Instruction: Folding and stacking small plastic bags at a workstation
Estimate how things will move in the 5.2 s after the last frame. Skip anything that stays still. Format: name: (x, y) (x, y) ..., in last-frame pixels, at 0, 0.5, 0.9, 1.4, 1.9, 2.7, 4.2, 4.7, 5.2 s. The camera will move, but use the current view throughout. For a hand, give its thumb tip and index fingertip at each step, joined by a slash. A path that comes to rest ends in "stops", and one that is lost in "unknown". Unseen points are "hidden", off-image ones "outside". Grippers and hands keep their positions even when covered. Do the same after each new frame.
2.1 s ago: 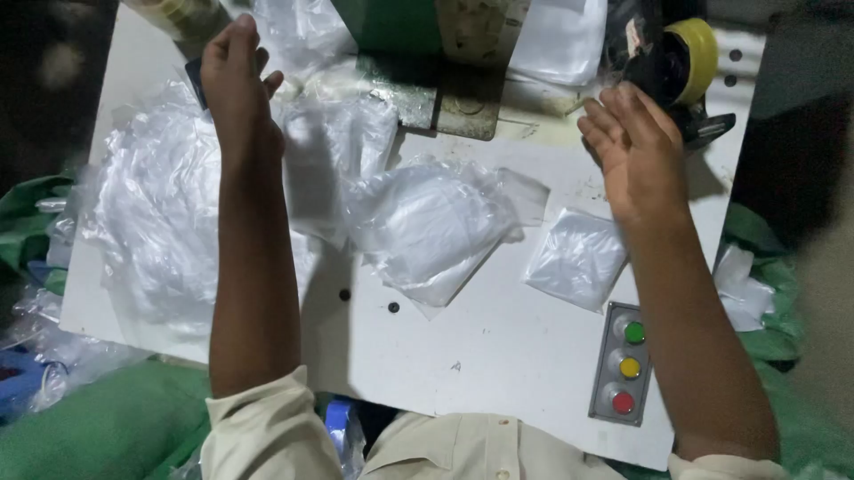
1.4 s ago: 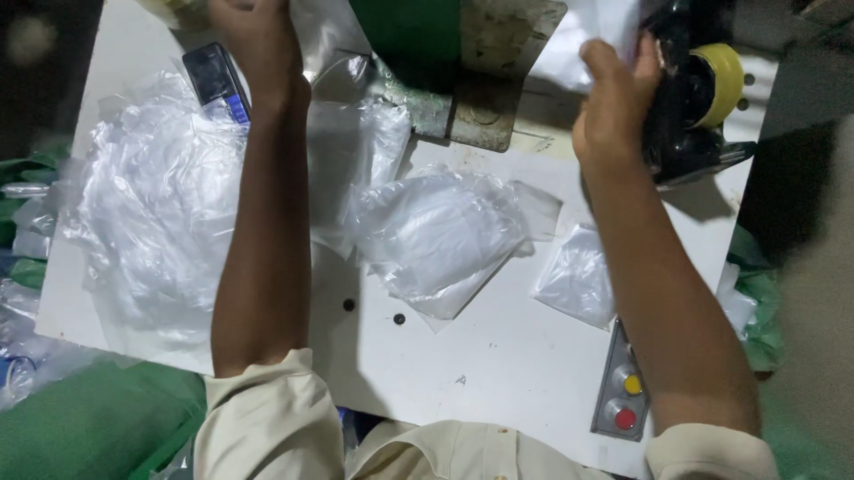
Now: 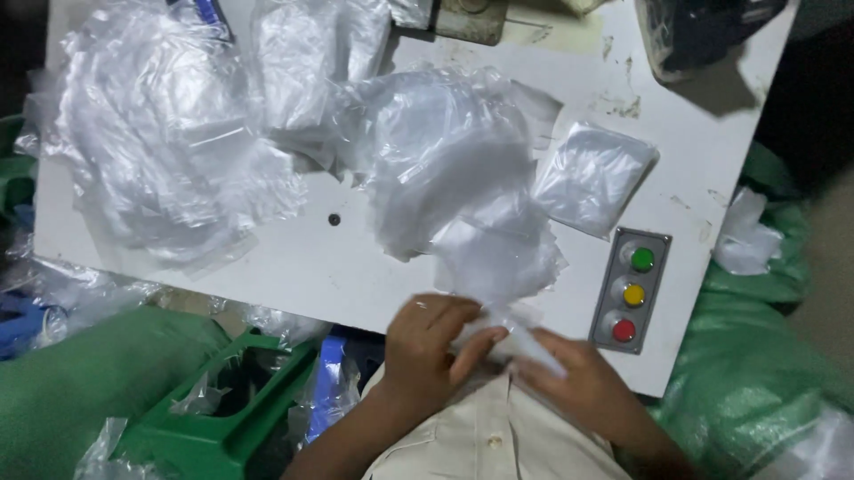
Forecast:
bundle of small plastic bags: (518, 344) (512, 311) (530, 291) (562, 282) (591, 289) (512, 281) (573, 298) stops
bundle of small plastic bags: (474, 220) (474, 220) (474, 220) (474, 220) (474, 220) (474, 220) (459, 208) (435, 212) (511, 308)
clear plastic sleeve: hidden hidden (239, 178) (252, 170) (330, 201) (501, 259) hidden hidden hidden
left hand: (503, 331)/(480, 316) (488, 332)/(495, 291) (249, 181)/(245, 185) (209, 174)/(238, 211) (316, 212)/(303, 221) (505, 273)/(496, 280) (433, 237)/(377, 209) (464, 221)/(438, 220) (464, 339)/(462, 317)
right hand: (511, 370)/(502, 341) (502, 330)/(506, 295) (545, 308)/(549, 257) (552, 288)/(550, 260) (551, 298)/(551, 257) (503, 317)/(493, 290) (493, 237)/(522, 176) (474, 260)/(491, 195) (581, 294)/(548, 269)

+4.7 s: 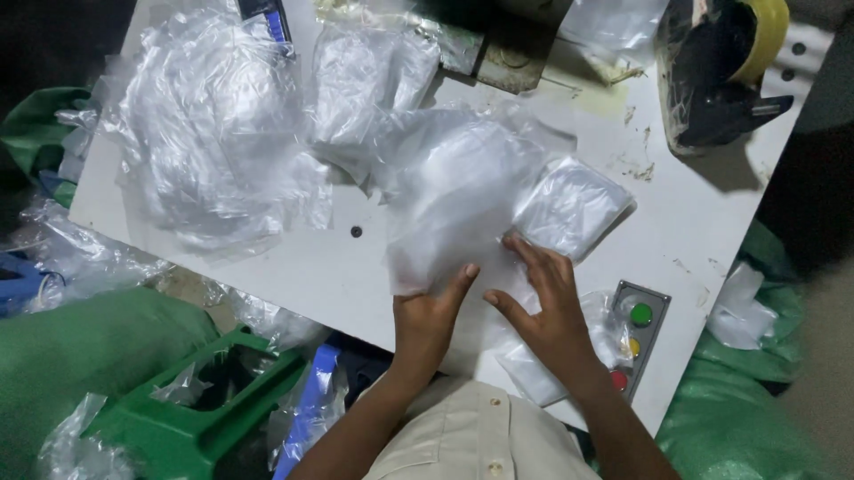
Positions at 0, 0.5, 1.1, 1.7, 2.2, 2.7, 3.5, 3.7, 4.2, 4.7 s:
bundle of small plastic bags: (456, 247) (516, 347) (488, 330) (537, 295) (504, 313) (456, 322) (451, 316) (501, 291) (494, 291) (477, 311)
clear plastic sleeve: hidden hidden hidden (279, 193) (347, 241) (439, 289) (458, 326) (498, 292) hidden hidden
left hand: (485, 259)/(459, 255) (470, 369)/(472, 348) (469, 320)/(433, 273) (319, 215)/(292, 210) (375, 269)/(367, 266) (434, 284)/(440, 295) (528, 392)/(513, 384) (471, 308)/(459, 296) (476, 341)/(488, 305) (475, 282)/(467, 247)
right hand: (485, 297)/(509, 239) (582, 343)/(554, 315) (506, 343)/(497, 330) (534, 318)/(539, 286) (492, 333)/(500, 311) (460, 349)/(470, 301) (504, 356)/(491, 342) (538, 293)/(523, 295) (515, 312)/(528, 283) (470, 347)/(490, 319)

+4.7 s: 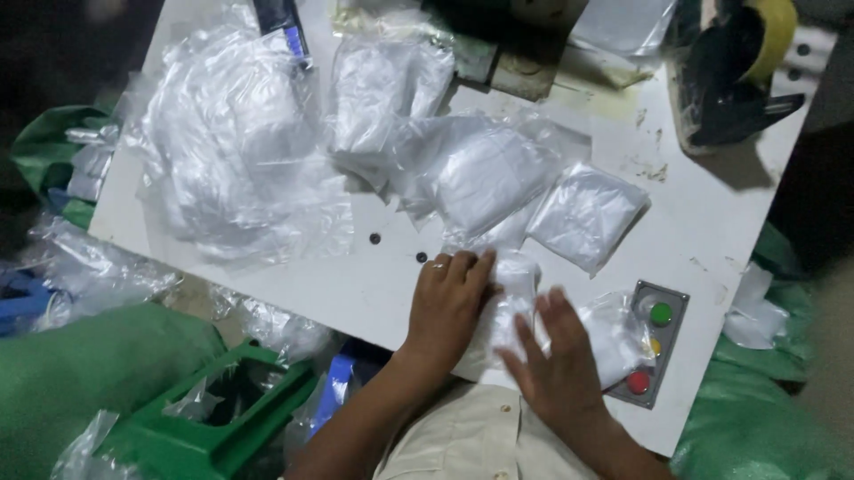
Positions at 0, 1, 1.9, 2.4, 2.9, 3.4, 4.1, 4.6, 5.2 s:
bundle of small plastic bags: (607, 340) (607, 340) (607, 340) (607, 340) (616, 357) (559, 313) (521, 346) (544, 295) (544, 287)
bundle of small plastic bags: (500, 313) (505, 352) (534, 295) (569, 331) outside hidden hidden hidden hidden
left hand: (499, 284)/(491, 249) (500, 320)/(494, 315) (548, 334)/(545, 336) (563, 330)/(566, 327) (621, 346)/(630, 305) (545, 299)/(546, 293) (512, 316)/(502, 312) (515, 311)/(514, 315) (558, 318)/(551, 330)
right hand: (496, 349)/(519, 319) (515, 324)/(518, 307) (755, 169)/(754, 196) (570, 309)/(591, 295) outside (577, 377)/(633, 337) (529, 346)/(531, 314) (679, 209)/(697, 198) (722, 173)/(721, 190)

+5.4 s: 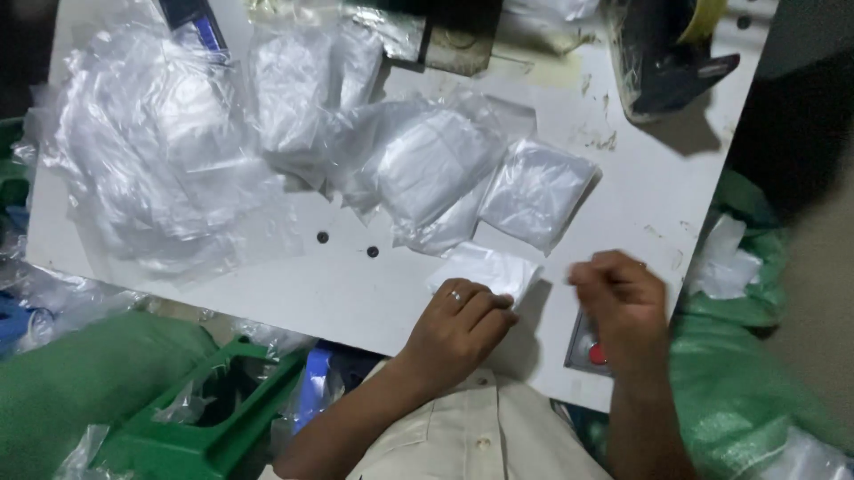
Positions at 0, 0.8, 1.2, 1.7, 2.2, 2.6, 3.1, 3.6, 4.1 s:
bundle of small plastic bags: (487, 276) (768, 260) hidden hidden hidden hidden hidden hidden hidden
square packet of folded bags: (536, 195) (531, 216) (506, 273) (495, 331) (494, 335) (491, 338) (501, 284) (511, 273) (562, 321)
left hand: (514, 308)/(499, 321) (535, 204)/(534, 174) (497, 268)/(504, 256) (493, 319)/(485, 311) (485, 320)/(481, 314) (489, 324)/(482, 311) (507, 318)/(496, 326) (527, 303)/(524, 311) (571, 306)/(550, 297)
right hand: (578, 269)/(574, 277) (736, 291)/(764, 279) (484, 344)/(499, 318) (509, 329)/(513, 309) (508, 326)/(514, 314) (509, 322)/(511, 280) (695, 39)/(700, 51) (645, 215)/(649, 235) (570, 317)/(574, 306)

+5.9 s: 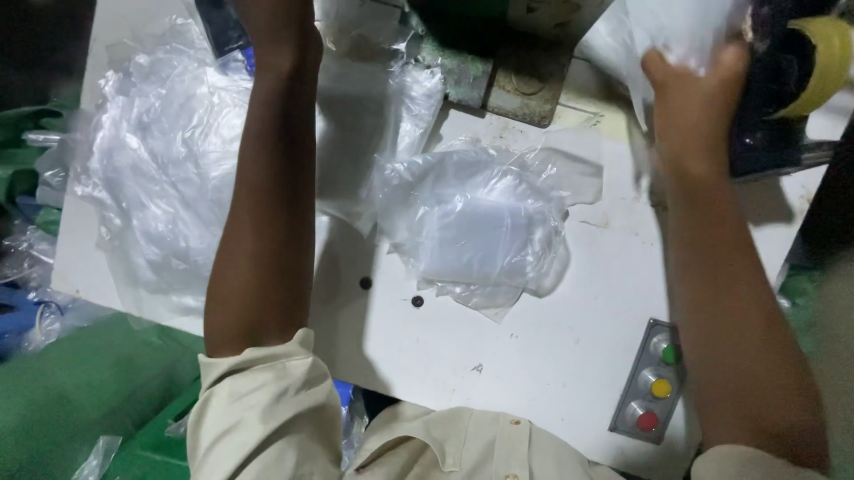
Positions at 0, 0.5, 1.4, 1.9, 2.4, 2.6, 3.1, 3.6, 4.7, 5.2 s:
bundle of small plastic bags: (674, 33) (684, 283) (650, 354) (555, 460) (562, 390) (588, 370) (601, 358) (562, 372) (589, 345) (661, 286)
bundle of small plastic bags: hidden (486, 316) (471, 346) stops
clear plastic sleeve: hidden hidden hidden hidden (303, 309) (303, 309) (301, 296) (515, 363) (603, 364) (664, 286)
left hand: outside (474, 344)/(442, 281) (650, 416)/(622, 417) (533, 473)/outside (555, 440)/(556, 408) (466, 385)/(471, 374) (278, 307)/(291, 308) (489, 349)/(504, 365) outside (430, 370)/(379, 331)
right hand: (645, 56)/(701, 42) (670, 327)/(708, 315) (690, 403)/(685, 338) outside/(607, 413) (552, 433)/(563, 384) (565, 413)/(564, 378) (588, 399)/(606, 345) (552, 396)/(563, 359) (620, 405)/(611, 411) (543, 370)/(562, 327)

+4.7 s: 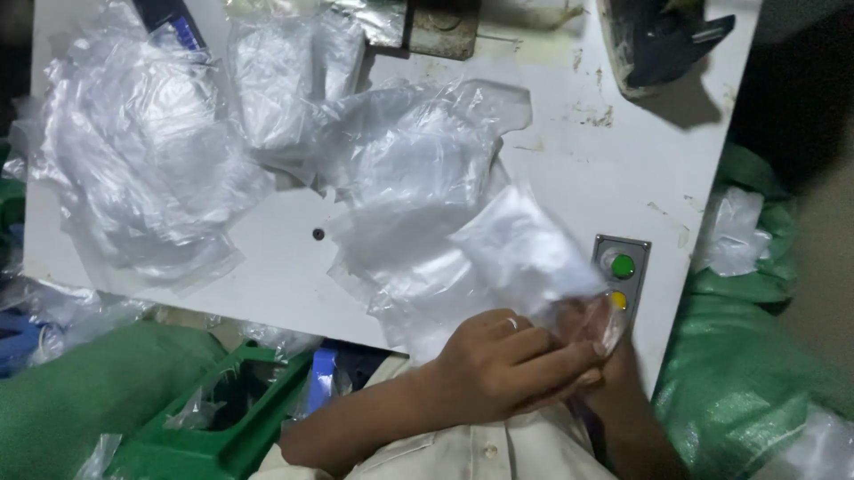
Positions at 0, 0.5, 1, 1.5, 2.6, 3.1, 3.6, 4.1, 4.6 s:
bundle of small plastic bags: (527, 251) (590, 178) stops
bundle of small plastic bags: (414, 273) (414, 273) (495, 330) (591, 280) (474, 369) (447, 285) (507, 284) (449, 300) (452, 309)
clear plastic sleeve: (540, 264) (594, 178) stops
clear plastic sleeve: hidden hidden hidden hidden hidden hidden (216, 182) (370, 256) (439, 247)
left hand: (588, 373)/(586, 348) (377, 293)/(331, 270) (453, 369)/(449, 338) (435, 288)/(426, 265) (457, 339)/(412, 379) (439, 290)/(447, 289) (217, 187)/(203, 192) (406, 286)/(396, 280) (443, 265)/(440, 280)
right hand: (568, 310)/(562, 318) (485, 279)/(502, 239) (489, 319)/(512, 293) (577, 335)/(611, 295) (487, 429)/(467, 365) (463, 321)/(480, 269) (509, 350)/(505, 280) (458, 318)/(462, 290) (474, 313)/(455, 274)

